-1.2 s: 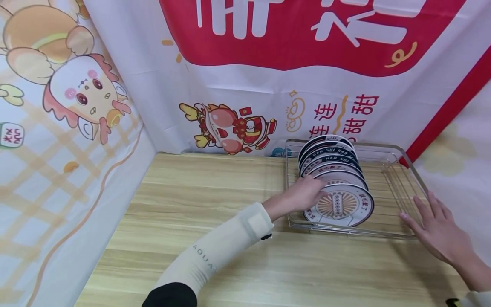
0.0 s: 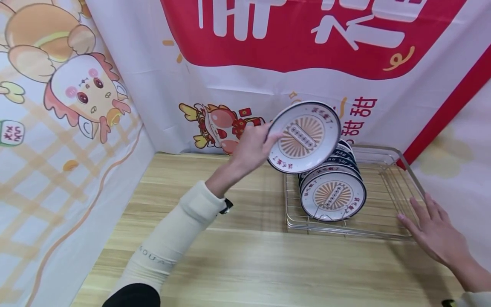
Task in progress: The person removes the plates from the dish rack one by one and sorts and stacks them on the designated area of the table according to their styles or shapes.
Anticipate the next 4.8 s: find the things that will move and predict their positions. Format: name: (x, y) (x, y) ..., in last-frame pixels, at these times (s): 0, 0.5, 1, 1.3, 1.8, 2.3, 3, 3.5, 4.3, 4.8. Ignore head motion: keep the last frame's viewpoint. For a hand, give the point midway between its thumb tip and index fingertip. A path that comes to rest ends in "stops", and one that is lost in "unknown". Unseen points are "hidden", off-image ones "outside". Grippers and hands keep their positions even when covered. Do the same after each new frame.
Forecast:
white plate with orange sunburst: (304, 137) (262, 139) (251, 159) (251, 168) (250, 174) (252, 175) stops
left hand: (279, 132) (242, 138) (231, 159) (232, 167) (232, 172) (232, 172) (234, 181) (231, 182) (230, 164) (266, 159)

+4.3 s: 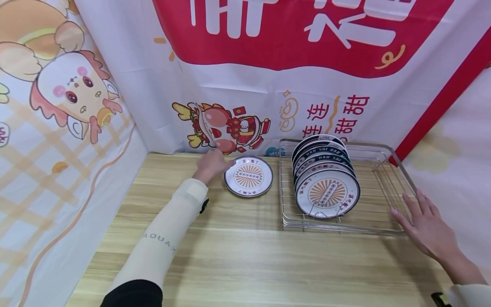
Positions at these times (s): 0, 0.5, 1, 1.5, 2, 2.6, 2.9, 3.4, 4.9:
white plate with orange sunburst: (327, 193) (327, 193) (327, 193) (327, 193) (328, 193) (328, 194) (328, 193) (331, 183) (272, 138)
left hand: (225, 164) (261, 158) (298, 177) (309, 181) (309, 185) (308, 183) (308, 183) (307, 177) (249, 143)

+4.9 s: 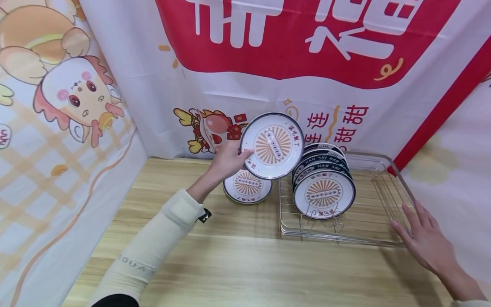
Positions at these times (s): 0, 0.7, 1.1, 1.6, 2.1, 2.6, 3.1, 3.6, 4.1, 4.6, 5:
white plate with orange sunburst: (272, 146) (243, 157) (241, 165) (241, 173) (241, 176) (243, 178) (245, 180) (247, 180) stops
left hand: (249, 150) (224, 161) (222, 170) (222, 175) (223, 179) (223, 180) (223, 185) (223, 188) (225, 189) (222, 184) (230, 174)

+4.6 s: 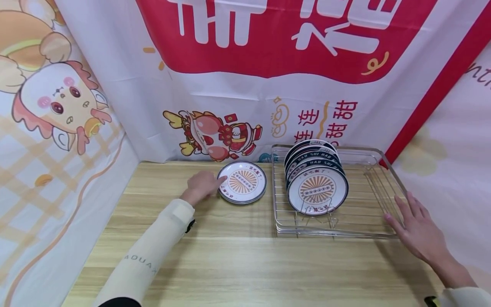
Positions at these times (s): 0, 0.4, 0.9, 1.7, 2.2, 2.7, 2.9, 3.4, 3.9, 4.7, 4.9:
white plate with orange sunburst: (317, 190) (317, 190) (317, 190) (317, 190) (317, 190) (318, 190) (318, 190) (318, 190) (317, 185) (317, 182) (314, 181)
left hand: (216, 186) (224, 175) (255, 164) (294, 176) (298, 182) (299, 182) (299, 182) (297, 183) (295, 181) (294, 179) (293, 177)

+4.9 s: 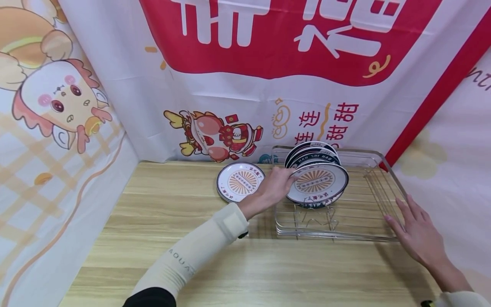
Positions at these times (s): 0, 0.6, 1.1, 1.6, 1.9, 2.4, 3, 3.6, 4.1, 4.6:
white plate with orange sunburst: (315, 182) (309, 173) (291, 161) (256, 153) (239, 153) (227, 166) (231, 175) (233, 179) (238, 180) (242, 180)
left hand: (293, 179) (287, 171) (269, 159) (235, 152) (218, 155) (209, 167) (212, 177) (212, 181) (215, 182) (219, 183)

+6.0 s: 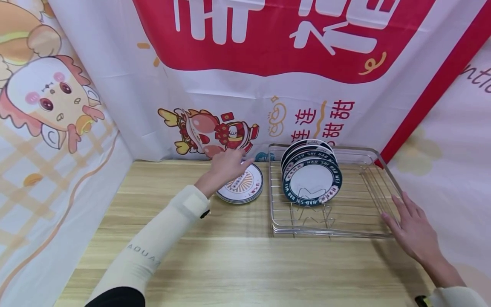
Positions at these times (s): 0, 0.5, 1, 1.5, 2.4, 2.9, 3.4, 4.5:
white plate with dark green lettered rim: (312, 181) (312, 181) (312, 181) (313, 180) (312, 178) (313, 173) (311, 162) (228, 156)
left hand: (247, 159) (282, 165) (294, 171) (295, 175) (294, 174) (292, 170) (287, 161) (205, 162)

